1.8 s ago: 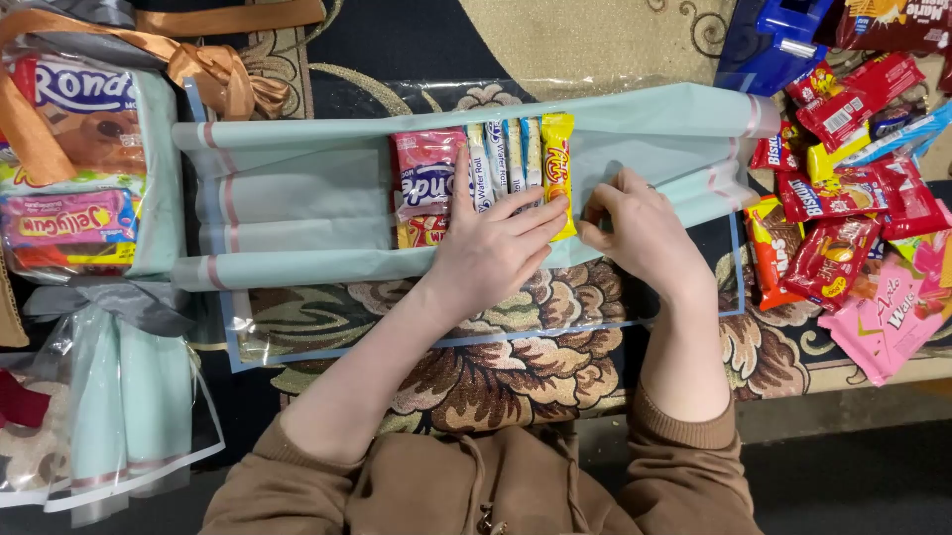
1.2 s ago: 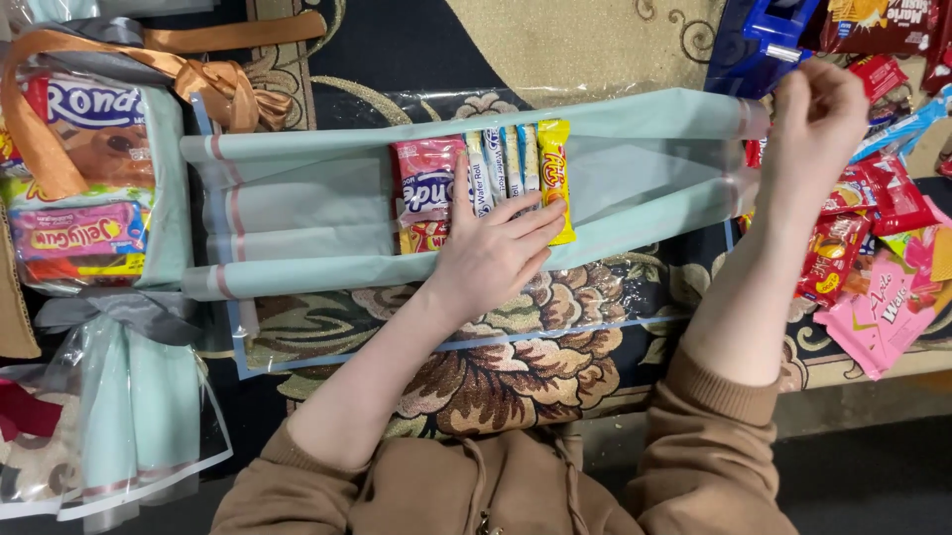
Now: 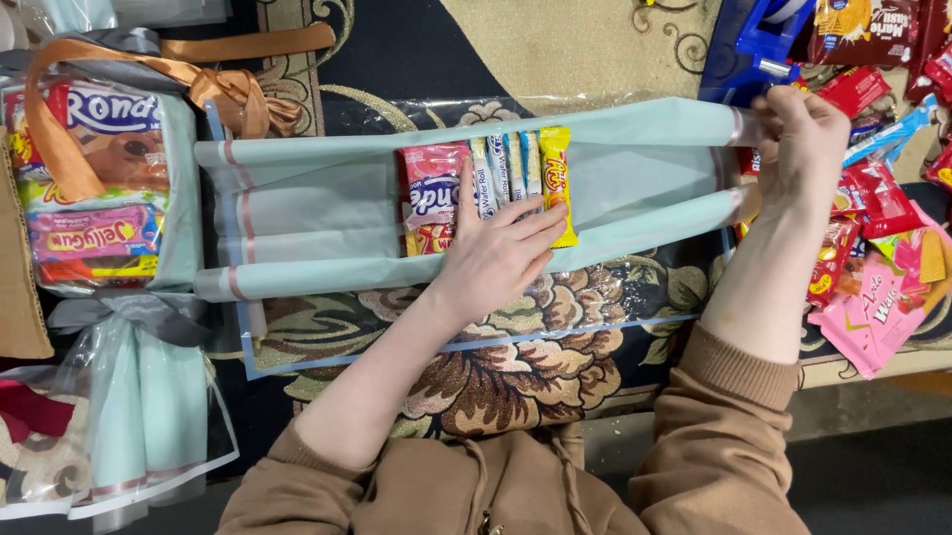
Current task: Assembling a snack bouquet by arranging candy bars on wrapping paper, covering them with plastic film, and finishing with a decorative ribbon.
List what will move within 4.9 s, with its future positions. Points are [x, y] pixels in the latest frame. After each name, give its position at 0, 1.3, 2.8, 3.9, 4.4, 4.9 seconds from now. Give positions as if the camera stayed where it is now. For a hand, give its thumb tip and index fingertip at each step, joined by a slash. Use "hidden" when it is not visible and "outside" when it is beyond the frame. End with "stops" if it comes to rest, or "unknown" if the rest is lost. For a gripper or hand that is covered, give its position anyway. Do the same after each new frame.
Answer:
left hand: [555, 251]/[570, 224] [551, 247]/[576, 199] [555, 245]/[561, 239] stops
right hand: [769, 95]/[766, 98] [589, 244]/[589, 244] [591, 224]/[591, 216] [581, 234]/[583, 229] [689, 152]/[686, 146] [817, 41]/[808, 44]

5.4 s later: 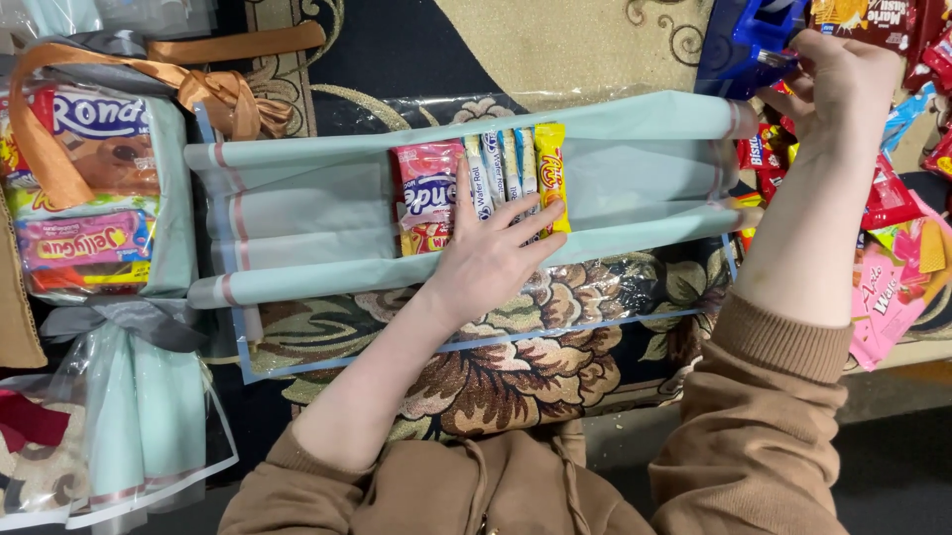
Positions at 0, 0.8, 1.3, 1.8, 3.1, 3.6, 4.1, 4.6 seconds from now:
left hand: [543, 247]/[562, 241] [547, 248]/[561, 243] [545, 247]/[560, 241] [548, 243]/[557, 237] [550, 243]/[558, 233] [553, 238]/[553, 233] [557, 250]/[562, 237] [557, 183]/[541, 126]
right hand: [792, 40]/[804, 57] [771, 75]/[767, 76] [661, 152]/[661, 149] [568, 241]/[574, 221] [563, 240]/[567, 225] [577, 138]/[574, 87] [569, 126]/[563, 119] [578, 135]/[573, 134]

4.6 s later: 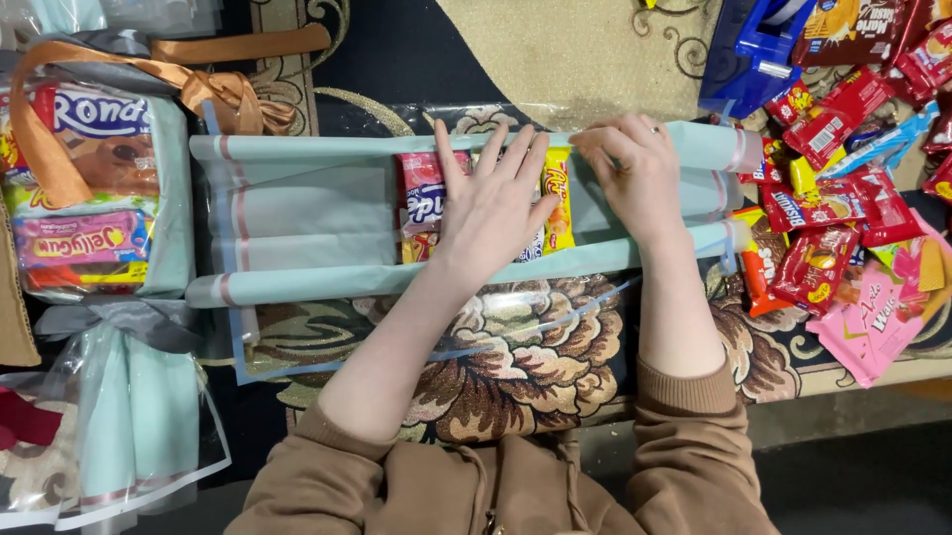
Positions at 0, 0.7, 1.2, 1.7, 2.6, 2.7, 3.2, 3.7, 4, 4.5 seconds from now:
right hand: [582, 145]/[577, 144] [591, 152]/[589, 139] [633, 161]/[613, 160] [744, 190]/[705, 173] [785, 51]/[788, 54] [789, 49]/[792, 55] [772, 90]/[779, 121] [761, 99]/[758, 108] [758, 103]/[768, 94] [585, 144]/[585, 134]

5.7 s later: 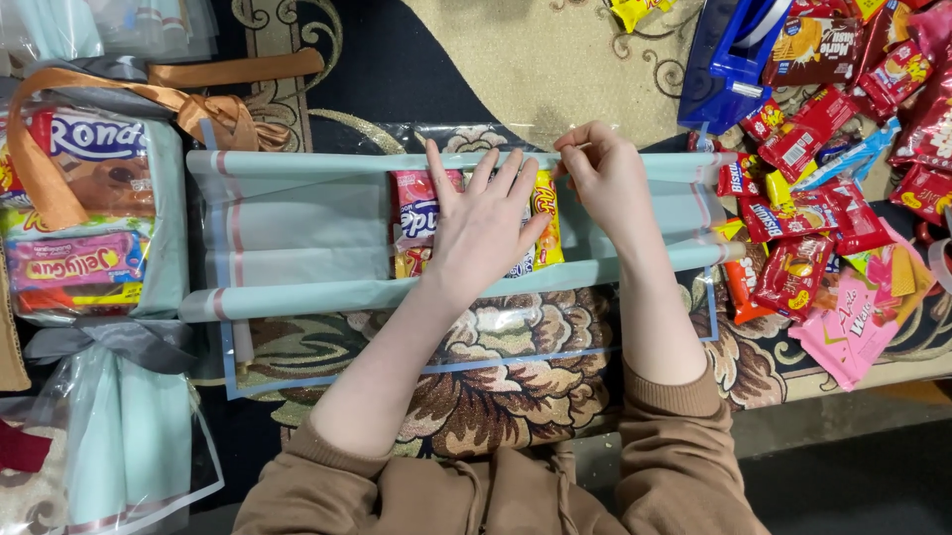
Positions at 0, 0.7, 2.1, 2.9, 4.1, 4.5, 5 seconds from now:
clear plastic film with blue border: [476, 320] [476, 320] [476, 320] [473, 326] [471, 123] [459, 223] [465, 226]
left hand: [550, 213]/[533, 165] [546, 215]/[533, 166] [569, 239]/[537, 171] [532, 326]/[546, 196] [551, 320]/[567, 186] [527, 434]/[499, 438] [448, 369]/[461, 327]
right hand: [566, 151]/[556, 148] [546, 168]/[553, 155] [575, 143]/[554, 144] [509, 154]/[505, 148] [626, 150]/[625, 158] [508, 344]/[498, 336] [499, 213]/[503, 182]

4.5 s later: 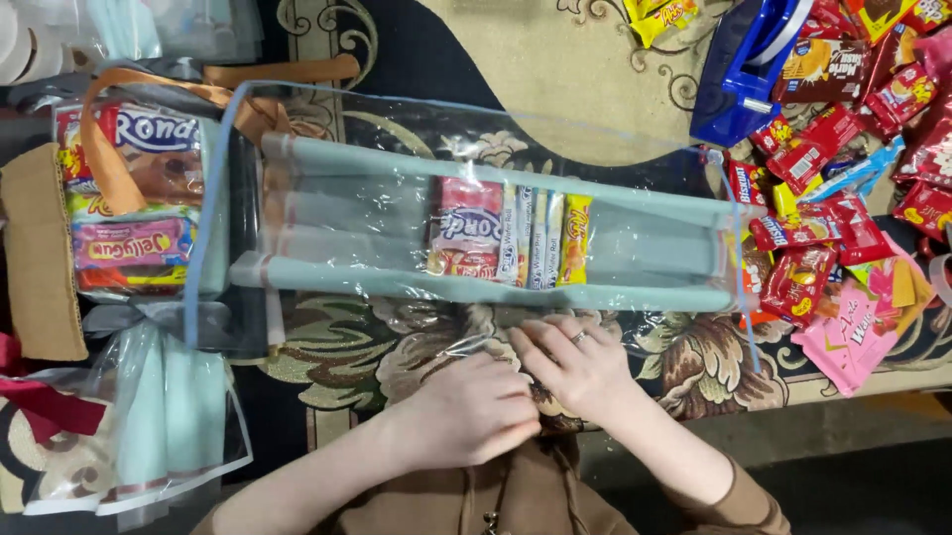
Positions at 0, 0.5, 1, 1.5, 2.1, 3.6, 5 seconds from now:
mint wrapping paper with attached snack packets: [503, 232] [503, 232] [494, 241] [494, 237] [493, 239] [518, 139] [502, 245]
clear plastic film with blue border: [483, 223] [487, 226] [485, 236] [490, 234] [493, 239] [518, 139] [502, 245]
left hand: [541, 421]/[515, 424] [469, 358]/[480, 321] [466, 337]/[459, 302] [458, 275]/[445, 252] [411, 258]/[433, 247] [478, 233]/[496, 237] [498, 323]/[493, 201]
right hand: [525, 337]/[516, 330] [520, 215]/[525, 186] [497, 207]/[499, 167] [547, 192]/[541, 172] [563, 188]/[537, 190] [639, 299]/[606, 138] [735, 206]/[716, 191]

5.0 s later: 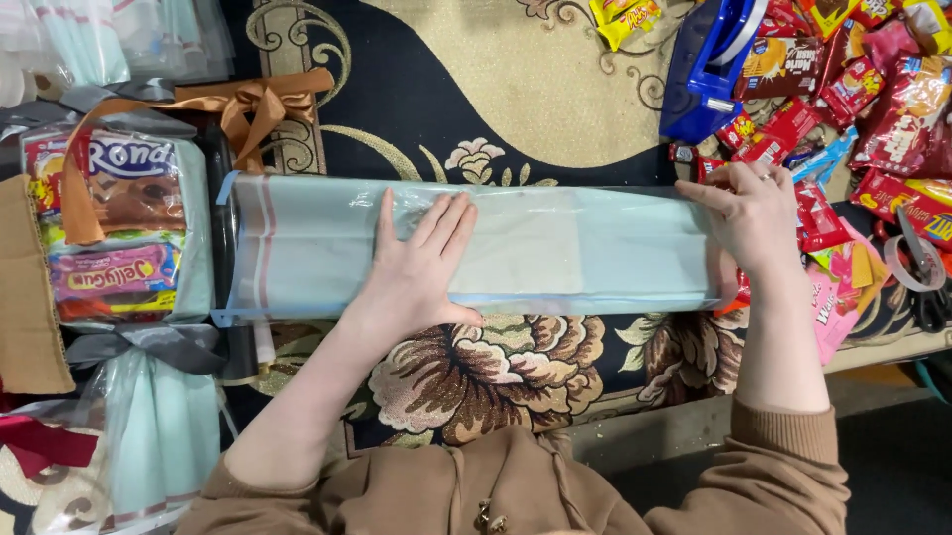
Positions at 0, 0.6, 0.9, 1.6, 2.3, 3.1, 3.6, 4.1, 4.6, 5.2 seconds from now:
left hand: [483, 325]/[472, 208] [494, 320]/[474, 209] [493, 277]/[469, 204] [461, 269]/[457, 211] [470, 232]/[464, 229] [491, 255]/[477, 209] [380, 210]/[377, 201] [505, 308]/[486, 224] stops
right hand: [703, 200]/[684, 186] [500, 314]/[513, 184] [498, 320]/[506, 198] [496, 301]/[506, 211] [516, 237]/[515, 219] [509, 244]/[517, 201] [506, 244]/[513, 205] [572, 214]/[577, 197] [727, 92]/[717, 97] [731, 109]/[737, 118]

